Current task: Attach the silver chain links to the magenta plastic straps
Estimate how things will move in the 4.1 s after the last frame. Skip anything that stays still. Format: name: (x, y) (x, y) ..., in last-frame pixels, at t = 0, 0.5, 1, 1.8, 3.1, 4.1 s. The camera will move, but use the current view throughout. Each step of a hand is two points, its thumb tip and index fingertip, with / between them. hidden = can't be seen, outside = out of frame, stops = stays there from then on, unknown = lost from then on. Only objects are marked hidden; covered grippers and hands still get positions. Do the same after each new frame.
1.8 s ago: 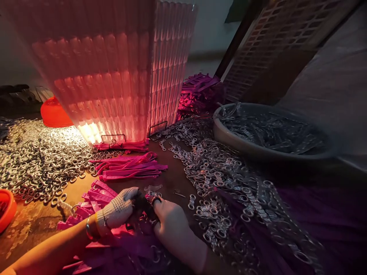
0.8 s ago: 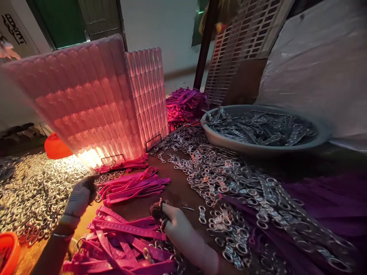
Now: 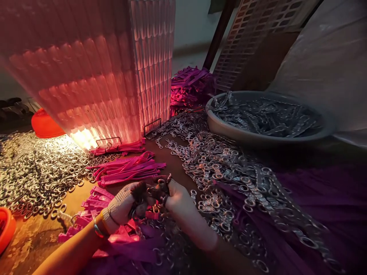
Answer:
black-handled pliers: (163, 191) (161, 192) (153, 202) (142, 206) (157, 272) (171, 244)
magenta plastic strap: hidden hidden hidden (143, 161) (121, 240) (123, 245)
silver chain link: (153, 191) (154, 202) (148, 192) (155, 192) (150, 243) (155, 216)
left hand: (150, 187)/(156, 195) (150, 195)/(146, 205) (153, 196)/(147, 205) (146, 160)/(145, 159) outside (105, 230)/(108, 226)
right hand: (156, 194)/(149, 184) (160, 197)/(147, 185) (157, 208)/(157, 209) (150, 213)/(145, 208) outside/(163, 274) (179, 238)/(175, 230)

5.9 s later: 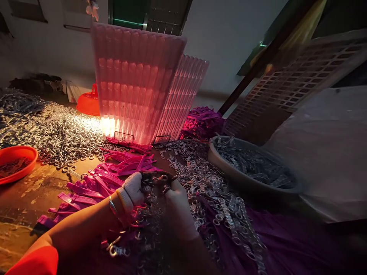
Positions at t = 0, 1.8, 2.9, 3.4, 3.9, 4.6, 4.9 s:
black-handled pliers: (166, 183) (163, 184) (164, 183) (160, 184) (161, 185) (151, 189) (178, 183)
left hand: (154, 177)/(158, 173) (154, 179)/(155, 183) (153, 180)/(155, 182) (149, 177)/(154, 178) (149, 185)/(153, 185) (151, 181)/(151, 185) unknown
right hand: (160, 185)/(157, 177) (154, 181)/(155, 180) (158, 183)/(155, 177) (156, 181)/(156, 178) (159, 188)/(154, 179) (157, 195)/(153, 192) (180, 188)/(175, 188)

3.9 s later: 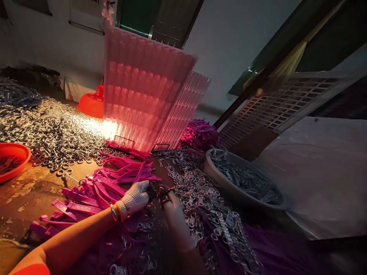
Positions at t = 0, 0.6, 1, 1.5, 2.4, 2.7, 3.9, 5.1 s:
black-handled pliers: (163, 196) (152, 199) (182, 195) (170, 198) (151, 211) (143, 212) (163, 210) (155, 213)
magenta plastic strap: hidden hidden hidden (137, 186) (112, 231) (110, 229) (112, 230) (109, 231)
right hand: (162, 199)/(156, 189) (159, 207)/(154, 203) (184, 201)/(178, 200) (176, 205)/(167, 197) (160, 223)/(153, 213) (152, 222)/(151, 219) (167, 219)/(154, 198) (163, 216)/(153, 207)

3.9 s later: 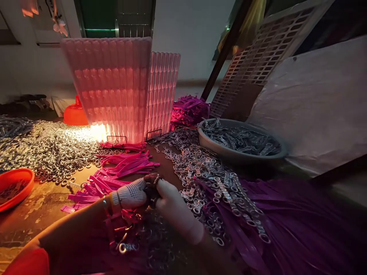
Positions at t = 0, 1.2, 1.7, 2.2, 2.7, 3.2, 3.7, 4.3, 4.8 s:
black-handled pliers: (153, 190) (152, 196) (155, 198) (167, 190) (165, 186) (155, 194) (152, 195) stops
magenta plastic strap: hidden hidden hidden hidden (143, 160) (115, 220) (115, 221) (114, 222) hidden
silver chain link: hidden hidden hidden (166, 182) (160, 180) (154, 186) (149, 185) stops
left hand: (153, 198)/(162, 190) (149, 192)/(147, 195) (152, 191)/(151, 196) unknown
right hand: (159, 196)/(143, 182) (159, 196)/(150, 191) (161, 204)/(157, 203) (170, 197)/(164, 195) (172, 196)/(165, 192) (163, 196)/(158, 199) (161, 199)/(153, 194) (160, 204)/(157, 200) (155, 199)/(154, 196)

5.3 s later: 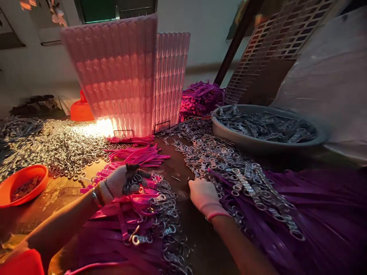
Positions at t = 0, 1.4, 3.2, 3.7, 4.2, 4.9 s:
black-handled pliers: (192, 186) (181, 183) (171, 186) (177, 183) (165, 192) (174, 186)
magenta plastic strap: hidden hidden hidden (127, 159) (133, 194) (125, 212)
silver chain link: hidden (176, 177) (162, 180) (174, 176) (159, 180) (165, 179)
left hand: (139, 168)/(148, 176) (176, 182)/(175, 164) (155, 169)/(159, 170) (128, 160)/(129, 161) (157, 169)/(162, 161) (161, 172)/(158, 177)
right hand: (197, 187)/(193, 188) (176, 178)/(175, 182) (174, 191)/(168, 192) (182, 190)/(177, 189) (163, 191)/(157, 186) (182, 193)/(172, 191)

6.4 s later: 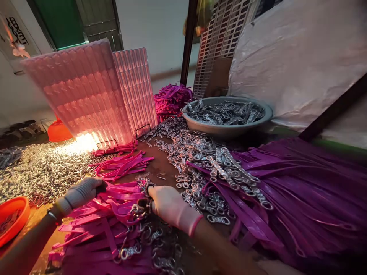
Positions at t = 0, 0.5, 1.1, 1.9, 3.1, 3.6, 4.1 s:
black-handled pliers: (149, 196) (175, 178) (149, 188) (148, 191) (158, 178) (156, 180) (141, 193)
magenta plastic strap: hidden hidden hidden hidden (134, 162) (122, 169) (114, 215)
silver chain link: hidden hidden (142, 186) (150, 180) (156, 171) (150, 176) (140, 185)
left hand: (104, 186)/(107, 187) (116, 178)/(127, 182) (139, 189)/(142, 191) (143, 178)/(144, 182) (144, 160)/(142, 155) (133, 160)/(134, 162) (139, 193)/(131, 202)
right hand: (154, 195)/(153, 194) (179, 178)/(178, 181) (156, 191)/(142, 181) (156, 194)/(152, 194) (163, 183)/(155, 176) (162, 186)/(152, 183) (150, 196)/(147, 199)

